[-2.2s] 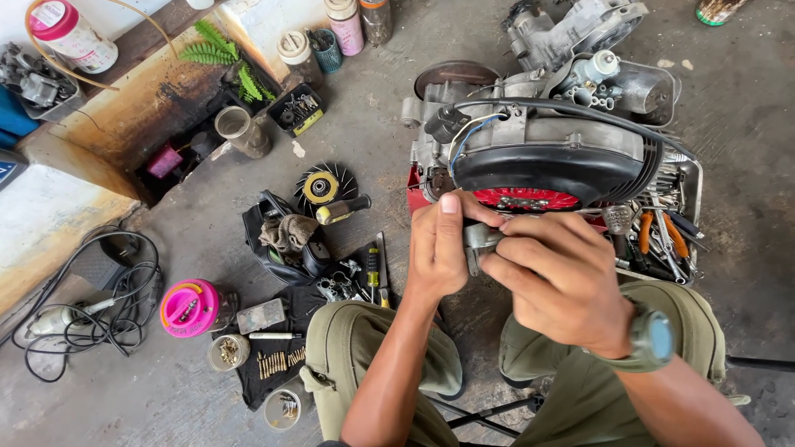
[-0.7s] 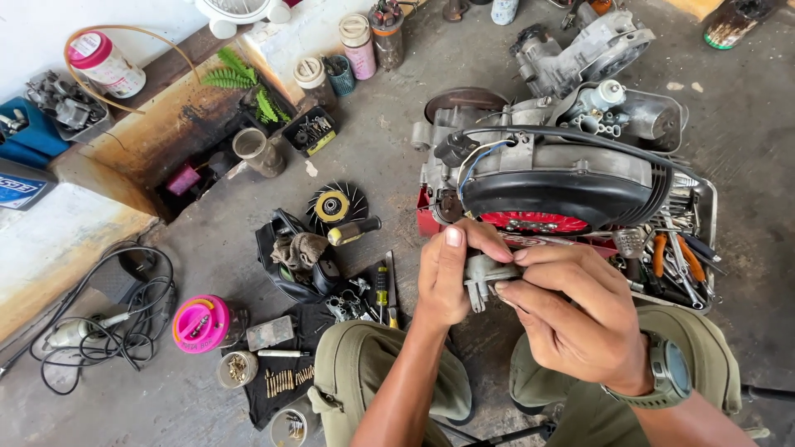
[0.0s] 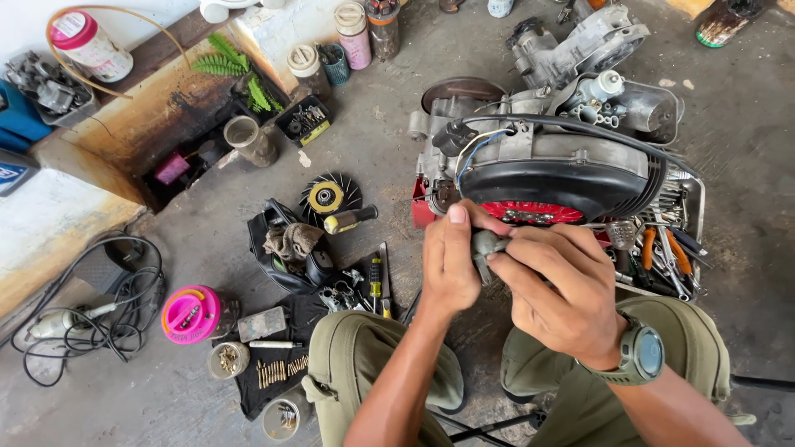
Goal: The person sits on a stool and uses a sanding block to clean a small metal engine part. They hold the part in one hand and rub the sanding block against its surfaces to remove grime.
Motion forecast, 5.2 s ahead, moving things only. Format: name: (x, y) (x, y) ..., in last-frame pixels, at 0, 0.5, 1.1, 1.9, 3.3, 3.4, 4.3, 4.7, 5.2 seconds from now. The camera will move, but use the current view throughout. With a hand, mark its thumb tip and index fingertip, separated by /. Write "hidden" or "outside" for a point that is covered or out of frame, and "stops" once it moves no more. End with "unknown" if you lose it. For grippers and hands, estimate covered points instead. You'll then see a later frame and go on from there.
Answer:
folded maroon sandpaper: hidden hidden hidden (538, 274) (554, 278) (552, 280) hidden hidden (537, 272)
left hand: (456, 209)/(507, 232) (443, 200)/(498, 223) (454, 198)/(505, 223) (451, 202)/(506, 220) (450, 204)/(501, 218) (447, 206)/(501, 218) (467, 220)/(490, 231) (457, 221)/(484, 226) (451, 221)/(480, 229)
right hand: (509, 257)/(494, 261) (501, 252)/(488, 263) (507, 246)/(498, 262) (512, 241)/(505, 253) (523, 243)/(512, 251) (521, 245)/(512, 257) (517, 267)/(501, 261) (507, 259)/(494, 249) (502, 257)/(499, 250)

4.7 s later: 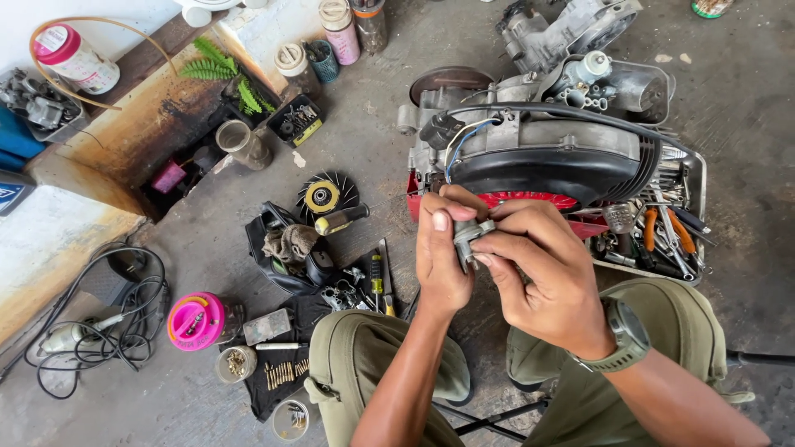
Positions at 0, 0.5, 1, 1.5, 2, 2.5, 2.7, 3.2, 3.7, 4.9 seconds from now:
small gray metal engine part: (468, 235) (465, 236) (460, 238) (465, 242) (470, 243) (465, 244) (462, 241) (461, 242) (469, 239) (452, 241)
folded maroon sandpaper: hidden (521, 265) (516, 261) (519, 275) hidden hidden hidden (508, 248) (513, 248) (503, 253)
left hand: (439, 218)/(467, 221) (434, 217)/(464, 224) (434, 214)/(462, 227) (439, 209)/(465, 230) (442, 212)/(470, 232) (440, 211)/(467, 234) (438, 208)/(464, 230) (437, 208)/(463, 233) (437, 206)/(470, 231) (424, 208)/(456, 231)
right hand: (490, 254)/(478, 243) (486, 252)/(483, 244) (482, 254)/(479, 247) (488, 253)/(475, 245) (481, 250)/(466, 257) (477, 249)/(462, 259) (474, 246)/(463, 256) (474, 244)/(463, 255) (485, 242)/(470, 257) (471, 243)/(469, 240)

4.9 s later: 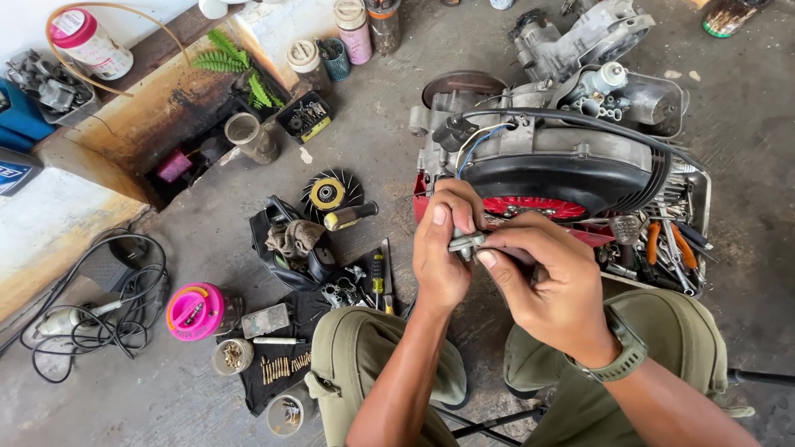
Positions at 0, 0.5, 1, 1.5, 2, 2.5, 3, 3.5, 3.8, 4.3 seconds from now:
folded maroon sandpaper: (517, 257) (508, 287) (512, 297) (514, 299) (514, 293) stops
left hand: (439, 209)/(469, 233) (439, 210)/(469, 236) (445, 211)/(474, 239) (448, 214)/(475, 242) (449, 211)/(477, 237) (459, 213)/(483, 236) stops
right hand: (485, 246)/(483, 242) (477, 268)/(478, 248) (478, 267)/(482, 253) (475, 272)/(481, 259) (484, 256)/(488, 245) (493, 260)/(522, 228) (492, 258)/(522, 235) (492, 258)/(516, 237) stops

